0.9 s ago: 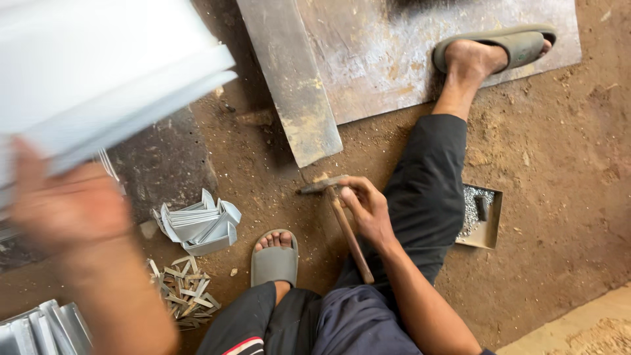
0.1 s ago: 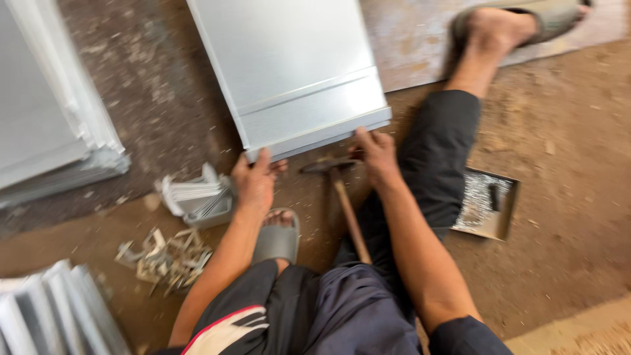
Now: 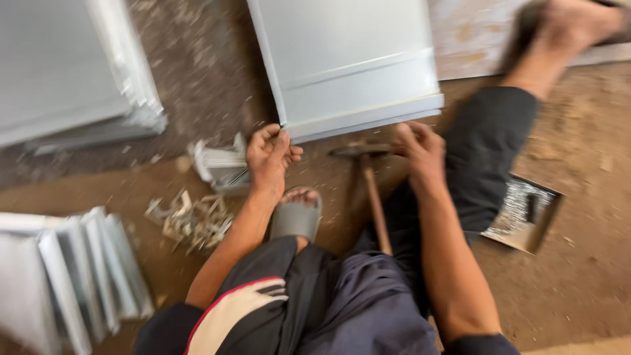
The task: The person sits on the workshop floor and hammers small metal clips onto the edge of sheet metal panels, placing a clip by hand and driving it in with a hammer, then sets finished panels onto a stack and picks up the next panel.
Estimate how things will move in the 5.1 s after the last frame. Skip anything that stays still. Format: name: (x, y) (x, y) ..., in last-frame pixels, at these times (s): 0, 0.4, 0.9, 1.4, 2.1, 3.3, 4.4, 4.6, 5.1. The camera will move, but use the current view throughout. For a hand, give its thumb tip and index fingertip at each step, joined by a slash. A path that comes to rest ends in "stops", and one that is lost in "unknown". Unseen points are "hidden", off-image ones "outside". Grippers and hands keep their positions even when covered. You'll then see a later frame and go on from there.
large galvanized sheet metal panel: (345, 54) (334, 31) stops
wooden-handled hammer: (373, 189) (369, 187) (370, 188) (374, 187) (374, 187) (374, 187) (375, 188) (380, 194) (413, 158)
small folded metal clip: (233, 181) (233, 181) (238, 190) (312, 127) (373, 91) (369, 90) (372, 96) (367, 94) (362, 99)
left hand: (278, 134)/(274, 129) (240, 195)/(236, 186) (240, 198)/(235, 192) (300, 130)/(298, 123) (362, 92)/(363, 87) (366, 129)/(372, 79) (353, 132)/(366, 84) (350, 130)/(363, 88) (377, 132)/(363, 87)
right hand: (399, 121)/(397, 126) (356, 196)/(369, 191) (355, 191)/(364, 190) (474, 178)/(478, 171) (493, 211)/(495, 209) (490, 191)/(495, 185) (363, 180)/(380, 170) (366, 209)/(377, 215) (408, 174)/(403, 193)

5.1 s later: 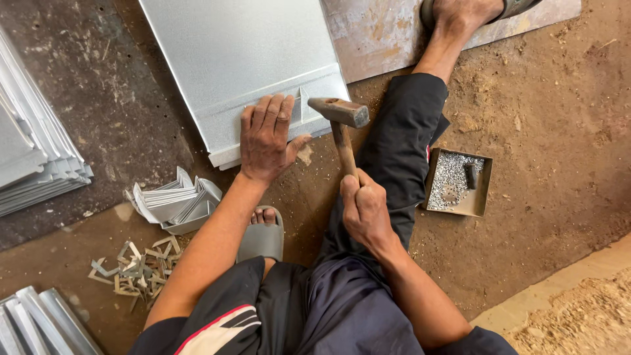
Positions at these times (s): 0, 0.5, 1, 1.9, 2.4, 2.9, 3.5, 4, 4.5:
wooden-handled hammer: (347, 158) (344, 157) (346, 144) (327, 148) (340, 146) (336, 136) (345, 125) (335, 163) hidden
small folded metal clip: (284, 111) (285, 109) (283, 107) (283, 107) (282, 109) (276, 104) (282, 98) (278, 99) (266, 106)
left hand: (313, 139)/(289, 98) (310, 139)/(290, 97) (308, 138)/(290, 96) (308, 138)/(290, 95) (307, 136)/(289, 93) (303, 133)/(286, 92) (300, 132)/(282, 84) (300, 130)/(282, 81) (311, 143)/(300, 108)
right hand: (348, 173)/(349, 191) (341, 173)/(342, 185) (355, 175)/(346, 195) (336, 171)/(337, 187) (341, 167)/(340, 187) (339, 160)/(340, 176) (354, 121)/(349, 153) (309, 153)/(312, 173) unknown

